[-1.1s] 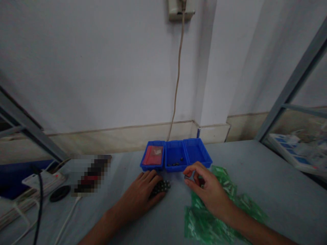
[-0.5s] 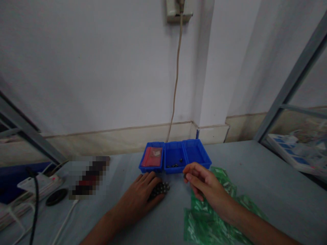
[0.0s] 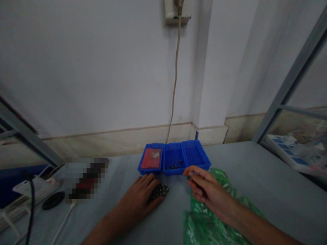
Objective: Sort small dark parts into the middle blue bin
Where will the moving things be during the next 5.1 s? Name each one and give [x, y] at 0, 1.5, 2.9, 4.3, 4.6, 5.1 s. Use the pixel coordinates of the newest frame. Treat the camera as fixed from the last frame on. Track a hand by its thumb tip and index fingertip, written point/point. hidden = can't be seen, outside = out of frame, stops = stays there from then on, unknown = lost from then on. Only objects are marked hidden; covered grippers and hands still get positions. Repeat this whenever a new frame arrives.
right hand: [187, 173]/[184, 176] [188, 171]/[185, 176] [184, 176]/[185, 174] [189, 170]/[186, 172] [188, 170]/[186, 172] [184, 180]/[184, 177]

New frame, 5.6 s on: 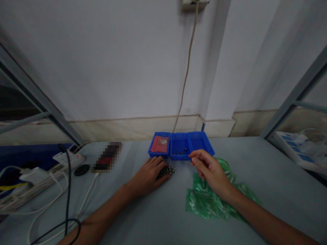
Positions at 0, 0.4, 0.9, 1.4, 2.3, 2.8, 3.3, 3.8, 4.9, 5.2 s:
right hand: [192, 157]/[190, 158] [192, 157]/[189, 156] [192, 157]/[189, 159] [189, 161]/[188, 158] [194, 156]/[191, 159] [187, 167]/[188, 164] [188, 165]/[185, 162] [194, 156]/[189, 157] stops

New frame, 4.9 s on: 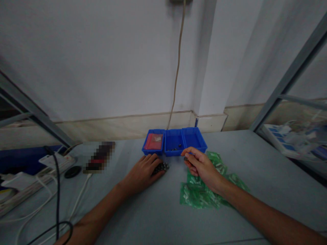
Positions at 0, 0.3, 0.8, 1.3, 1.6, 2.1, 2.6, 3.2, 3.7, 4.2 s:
small dark metal part: hidden hidden hidden hidden hidden hidden hidden hidden [168, 167] [175, 175]
right hand: [184, 153]/[183, 156] [185, 152]/[183, 154] [185, 161]/[181, 155] [182, 157]/[181, 156] [183, 154]/[181, 155] [182, 159]/[180, 155] [181, 161]/[181, 161] [187, 155]/[180, 146] [176, 178]/[168, 170] [177, 177]/[173, 176]

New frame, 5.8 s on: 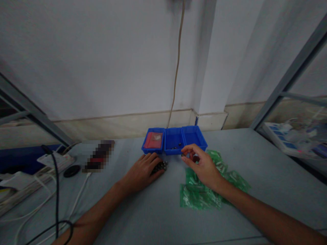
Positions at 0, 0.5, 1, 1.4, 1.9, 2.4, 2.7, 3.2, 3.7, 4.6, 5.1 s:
right hand: [182, 157]/[182, 153] [185, 152]/[182, 153] [186, 151]/[182, 152] [183, 156]/[181, 150] [180, 161]/[180, 153] [185, 151]/[181, 153] [185, 152]/[181, 154] [185, 152]/[182, 151] [187, 162]/[182, 161] [184, 160]/[183, 156] [185, 150]/[183, 151]

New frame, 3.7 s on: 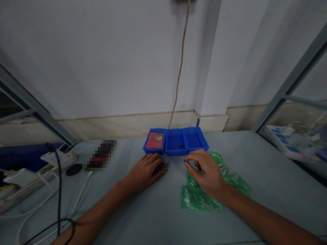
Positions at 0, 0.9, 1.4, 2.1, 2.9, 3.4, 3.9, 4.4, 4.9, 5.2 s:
small dark metal part: [185, 161] [184, 158] [187, 156] [182, 160] [190, 151] [182, 163] [184, 160] [185, 154] stops
right hand: [188, 163]/[184, 161] [186, 161]/[185, 157] [187, 151]/[184, 152] [183, 164]/[179, 159] [190, 148]/[189, 147] [182, 166]/[180, 163] [184, 162]/[182, 161] [186, 154]/[181, 152] [188, 151]/[185, 152] [186, 153]/[184, 150]

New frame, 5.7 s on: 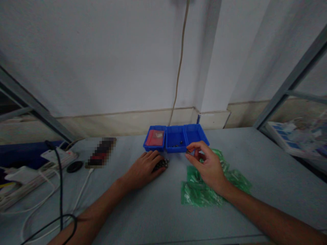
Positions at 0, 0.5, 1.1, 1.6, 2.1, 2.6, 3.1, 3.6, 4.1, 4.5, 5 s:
small dark metal part: [188, 151] [185, 153] [185, 152] [182, 159] [188, 153] [185, 153] [184, 154] [187, 153] [183, 154] [186, 150] [187, 150]
right hand: [187, 154]/[187, 150] [186, 153]/[183, 150] [186, 150]/[184, 149] [183, 160]/[180, 158] [187, 149]/[183, 152] [184, 155]/[183, 151] [183, 157]/[183, 153] [186, 151]/[182, 151] [183, 157]/[181, 153] [187, 149]/[184, 148] [186, 150]/[184, 148]

